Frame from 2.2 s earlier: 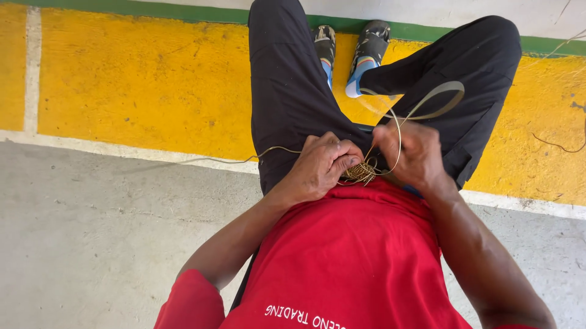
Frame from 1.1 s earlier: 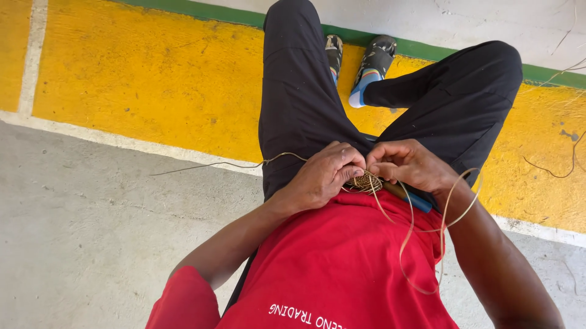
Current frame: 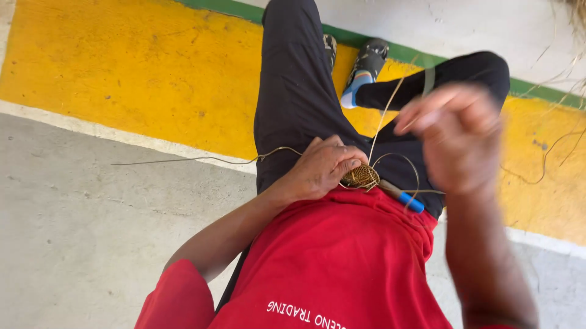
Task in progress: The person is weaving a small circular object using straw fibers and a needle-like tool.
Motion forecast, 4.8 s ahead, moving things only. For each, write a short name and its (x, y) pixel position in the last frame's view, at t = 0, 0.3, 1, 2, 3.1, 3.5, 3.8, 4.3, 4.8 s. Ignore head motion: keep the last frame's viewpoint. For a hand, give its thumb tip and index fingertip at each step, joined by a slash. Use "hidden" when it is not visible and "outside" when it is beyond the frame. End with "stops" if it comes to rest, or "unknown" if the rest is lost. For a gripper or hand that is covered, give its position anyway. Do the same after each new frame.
long pale straw weaving strand: (400, 84) (425, 117) (431, 159) (398, 119) (477, 149) (462, 70) (506, 131) (456, 98) (409, 198)
left hand: (361, 164)/(365, 167) (361, 165)/(367, 164) (359, 168)/(373, 154) (362, 168)/(364, 167) (365, 175)/(374, 176) (364, 174)/(374, 175) (362, 172)/(374, 171) (365, 173)/(367, 173) (359, 171)/(372, 171)
right hand: (444, 114)/(446, 113) (376, 175)/(381, 168) (388, 164)/(389, 151) (386, 131)/(393, 145) (384, 162)/(377, 164) (414, 99)/(410, 105) (378, 146)/(374, 140) (530, 42)/(508, 59) (375, 163)/(367, 149)

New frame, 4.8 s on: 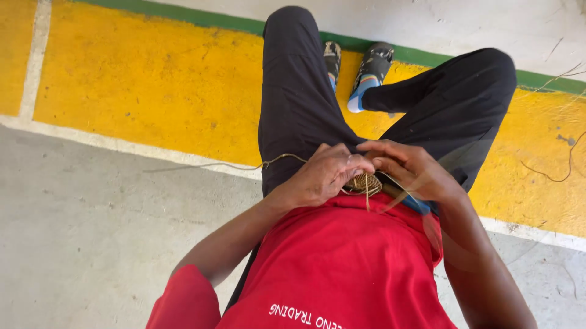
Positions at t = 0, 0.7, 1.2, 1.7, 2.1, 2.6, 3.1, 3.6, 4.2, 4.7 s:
small round woven straw piece: (364, 183) (362, 177) (361, 181) (369, 180) (366, 174) (365, 174) (355, 174) stops
long pale straw weaving strand: (412, 196) (447, 121) (446, 62) (447, 86) (412, 97) (439, 66) (407, 97) (411, 152) (447, 152) (432, 150)
left hand: (360, 171)/(373, 170) (361, 168)/(372, 166) (361, 168)/(371, 163) (363, 168)/(375, 163) (364, 167)/(375, 161) (363, 161)/(366, 152) (360, 157)/(357, 156) (362, 151)/(355, 159) (368, 155)/(360, 161) (364, 151)/(353, 162)
right hand: (377, 162)/(368, 149) (382, 147)/(375, 143) (432, 84)/(426, 98) (452, 67)/(446, 79) (387, 118)/(380, 124) (498, 25)/(471, 34) (398, 157)/(397, 139) (447, 155)/(452, 148) (540, 150)/(543, 149) (539, 148)/(532, 152)

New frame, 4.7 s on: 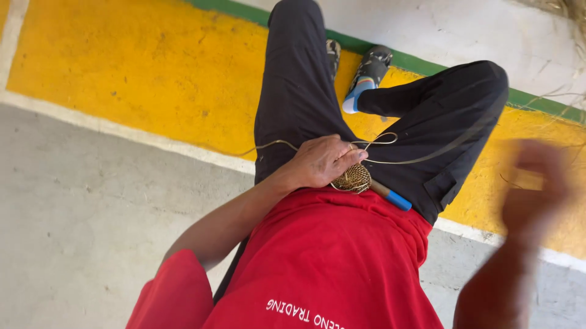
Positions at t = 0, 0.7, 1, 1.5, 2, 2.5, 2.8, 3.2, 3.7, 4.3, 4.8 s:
long pale straw weaving strand: (430, 157) (438, 154) (429, 162) (389, 111) (329, 83) (313, 66) (403, 120) (296, 240) (367, 262) (387, 269) (395, 276)
left hand: (364, 152)/(349, 162) (365, 150)/(345, 163) (365, 148)/(339, 162) (357, 155)/(364, 154) (353, 157)/(367, 150) (354, 161)/(371, 154) (354, 164)/(373, 153) (350, 174)/(381, 152) (352, 179)/(374, 161) (352, 186)/(357, 171) (324, 175)/(320, 173)
right hand: (523, 165)/(516, 168) (581, 162)/(567, 158) (554, 184)/(552, 187) (430, 182)/(422, 179) (374, 164)/(374, 157) (373, 160)/(374, 154) (378, 175)/(373, 163) (365, 172)/(353, 161) (452, 80)/(452, 81) (362, 194)/(365, 179) (361, 201)/(359, 191)

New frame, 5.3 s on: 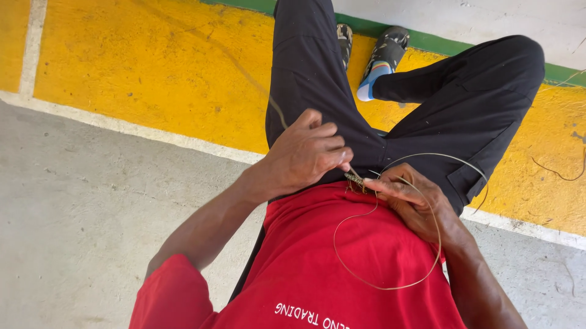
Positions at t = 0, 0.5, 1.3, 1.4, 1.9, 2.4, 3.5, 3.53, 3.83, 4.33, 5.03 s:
small round woven straw piece: (359, 181) (356, 175) (365, 170) (364, 173) (368, 173) (369, 176) (359, 168) (358, 168) (363, 165) stops
long pale straw weaving strand: (426, 274) (441, 159) (474, 169) (441, 132) (444, 239) (380, 112) (476, 101) (480, 100) (427, 105) (419, 69) (439, 167)
left hand: (350, 167)/(342, 163) (351, 166)/(346, 160) (362, 160)/(368, 154) (362, 162)/(369, 157) (363, 162)/(376, 157) (364, 163)/(377, 157) (362, 152)/(365, 150) (361, 151)/(364, 149) (369, 150)/(366, 148) (365, 140)/(363, 144) (368, 140)/(364, 147)
right hand: (382, 198)/(367, 181) (375, 185)/(374, 174) (388, 136)/(383, 140) (389, 135)/(388, 145) (389, 153)/(381, 157) (441, 44)/(442, 70) unknown

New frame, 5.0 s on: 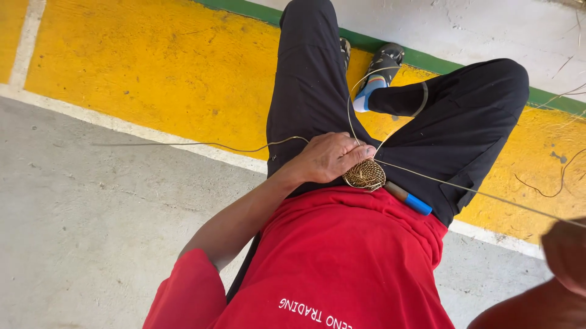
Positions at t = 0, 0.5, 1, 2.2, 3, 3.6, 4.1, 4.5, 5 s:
long pale straw weaving strand: (440, 181) (422, 90) (423, 66) (437, 106) (464, 168) (423, 97) (467, 90) (469, 100) (478, 92)
left hand: (371, 151)/(367, 158) (363, 161)/(371, 157) (365, 160)/(373, 156) (367, 168)/(382, 157) (369, 179)/(368, 171) (366, 170)/(366, 168) (369, 159)/(368, 158) (369, 163)/(370, 160) (369, 153)/(377, 148)
right hand: (513, 197)/(492, 195) (388, 168)/(394, 163) (387, 163)/(393, 158) (375, 174)/(380, 170) (372, 171)/(369, 175) (386, 142)/(385, 154) (410, 152)/(402, 149) (386, 143)/(377, 147) (400, 139)/(387, 138)

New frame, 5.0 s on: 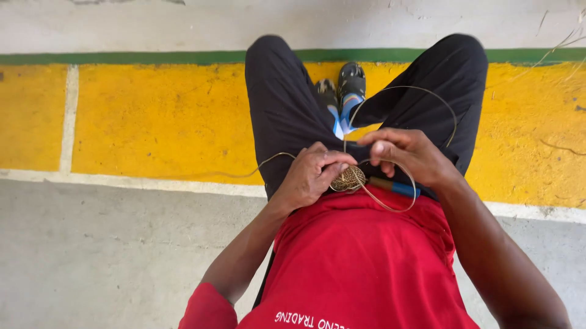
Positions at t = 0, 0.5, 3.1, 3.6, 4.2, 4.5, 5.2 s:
small round woven straw piece: (347, 178) (381, 184) (330, 167) (340, 184) stops
long pale straw weaving strand: (426, 91) outside hidden (418, 89) (430, 85) (424, 88) (408, 98)
left hand: (346, 165)/(353, 159) (375, 171)/(384, 165) (333, 151)/(335, 148) (342, 167)/(350, 166) (343, 165)/(351, 164) (342, 167)/(350, 165) (339, 170)/(339, 165)
right hand: (372, 147)/(363, 149) (401, 18)/(388, 25) unknown

